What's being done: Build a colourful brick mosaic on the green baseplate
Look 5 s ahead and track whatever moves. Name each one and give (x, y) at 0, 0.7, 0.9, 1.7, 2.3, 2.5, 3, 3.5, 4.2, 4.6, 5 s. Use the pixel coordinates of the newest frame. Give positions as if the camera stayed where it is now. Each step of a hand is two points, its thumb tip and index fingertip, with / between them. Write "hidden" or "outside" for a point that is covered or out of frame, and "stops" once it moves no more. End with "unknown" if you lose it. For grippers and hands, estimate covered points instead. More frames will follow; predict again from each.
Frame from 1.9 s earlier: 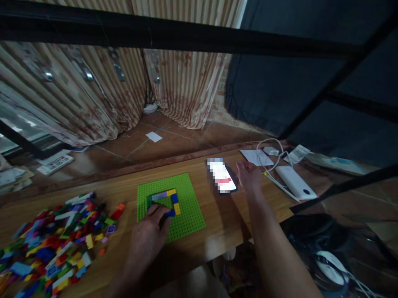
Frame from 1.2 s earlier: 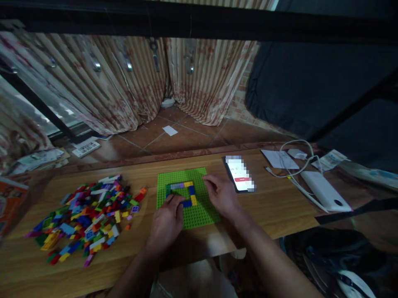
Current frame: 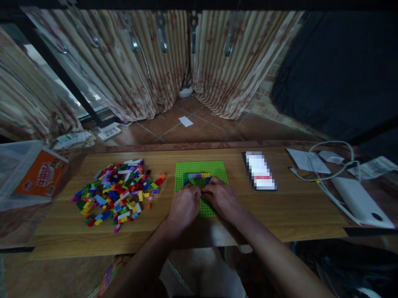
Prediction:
small yellow brick: hidden hidden hidden hidden (160, 182) (177, 182) (178, 183) (175, 181) (151, 174) (143, 183) (144, 187)
small blue brick: hidden hidden hidden hidden (160, 190) (169, 189) (189, 186) (189, 186) (181, 189) (164, 196) (158, 191)
small pink brick: hidden hidden hidden hidden hidden (179, 193) (182, 188) (184, 184) (160, 177) hidden hidden
left hand: (198, 193)/(200, 201) (155, 176)/(159, 176) (136, 184)/(140, 182) (135, 202)/(143, 197) (161, 189)/(160, 189) (178, 190)/(176, 187) (187, 187)/(187, 181) (190, 185)/(187, 182) (163, 178)/(163, 177) (146, 186)/(151, 185) (145, 187)/(152, 187)
right hand: (204, 195)/(202, 197) (206, 193)/(201, 194) (206, 193)/(203, 193) (205, 196)/(202, 195) (198, 185)/(197, 182) (182, 187)/(183, 180) (186, 189)/(184, 175) (187, 191)/(185, 185) (179, 194)/(175, 189) (164, 199)/(157, 196) (160, 194)/(153, 185)

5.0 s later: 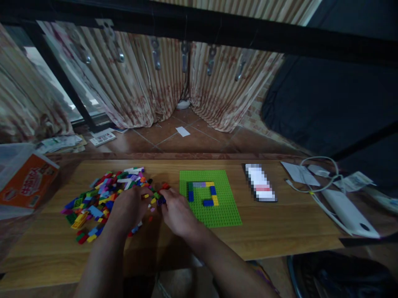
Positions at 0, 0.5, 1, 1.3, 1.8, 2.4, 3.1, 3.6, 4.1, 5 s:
small pink brick: hidden hidden hidden hidden hidden (147, 190) hidden hidden (60, 216) (50, 222)
red brick: (164, 187) (164, 187) (164, 187) (164, 187) (164, 192) (160, 197) (170, 196) (161, 202) stops
left hand: (148, 196)/(154, 197) (150, 188)/(149, 188) (155, 183)/(157, 183) (146, 190)/(149, 188) (145, 200)/(150, 197) (146, 192)/(150, 192) (145, 187)/(151, 185) (68, 219)/(77, 211) (85, 226)/(80, 234) (118, 205)/(118, 199)
right hand: (164, 204)/(156, 194) (164, 204)/(158, 194) (166, 206)/(160, 202) (166, 205)/(158, 203) (170, 196)/(160, 187) (160, 200)/(154, 200) (170, 200)/(166, 198) (162, 204)/(159, 201) (162, 206)/(156, 204) (173, 204)/(164, 205)

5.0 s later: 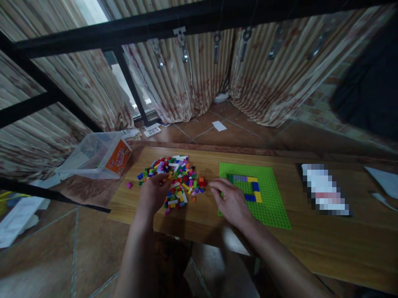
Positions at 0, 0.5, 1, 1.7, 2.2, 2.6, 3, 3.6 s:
left hand: (170, 181)/(169, 177) (177, 177)/(174, 175) (234, 188)/(230, 200) (228, 192)/(230, 195) (229, 191)/(230, 194) (229, 192)/(229, 195) (231, 188)/(228, 195) (231, 189)/(228, 194)
right hand: (214, 189)/(207, 188) (217, 190)/(209, 189) (243, 196)/(237, 191) (237, 197)/(234, 193) (236, 197)/(235, 194) (235, 196)/(233, 194) (270, 175)/(264, 175) (257, 191)/(264, 198)

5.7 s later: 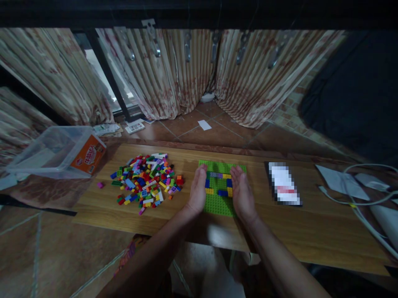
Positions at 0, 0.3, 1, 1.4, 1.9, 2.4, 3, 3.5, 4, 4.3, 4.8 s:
right hand: (244, 174)/(235, 167) (250, 171)/(237, 167) (253, 167)/(238, 167) (251, 167)/(237, 167) (247, 167)/(240, 169) (239, 170)/(237, 171) (232, 173)/(233, 171) (236, 172)/(237, 171) stops

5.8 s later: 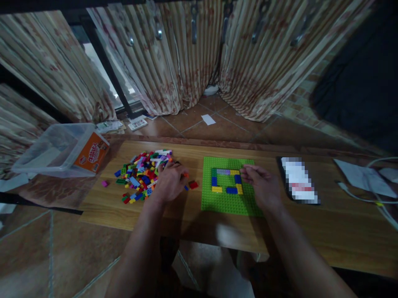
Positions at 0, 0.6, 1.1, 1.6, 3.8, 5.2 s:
small orange brick: (186, 175) (226, 190) stops
left hand: (185, 177)/(189, 177) (227, 192)/(227, 193) (225, 192)/(226, 192) (221, 186)/(225, 185) (205, 162)/(209, 161) (207, 165)/(214, 161)

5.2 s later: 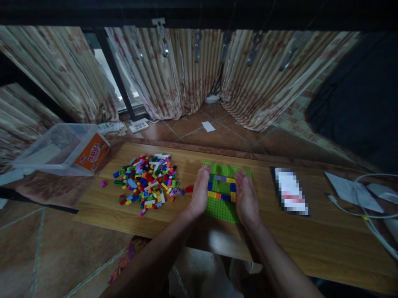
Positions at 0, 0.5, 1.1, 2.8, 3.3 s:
left hand: (203, 171)/(210, 167) (202, 168)/(209, 165) (207, 172)/(212, 168) (166, 166)/(174, 157) (156, 163)/(162, 155)
right hand: (245, 178)/(240, 171) (256, 171)/(244, 169) (246, 173)/(237, 168) unknown

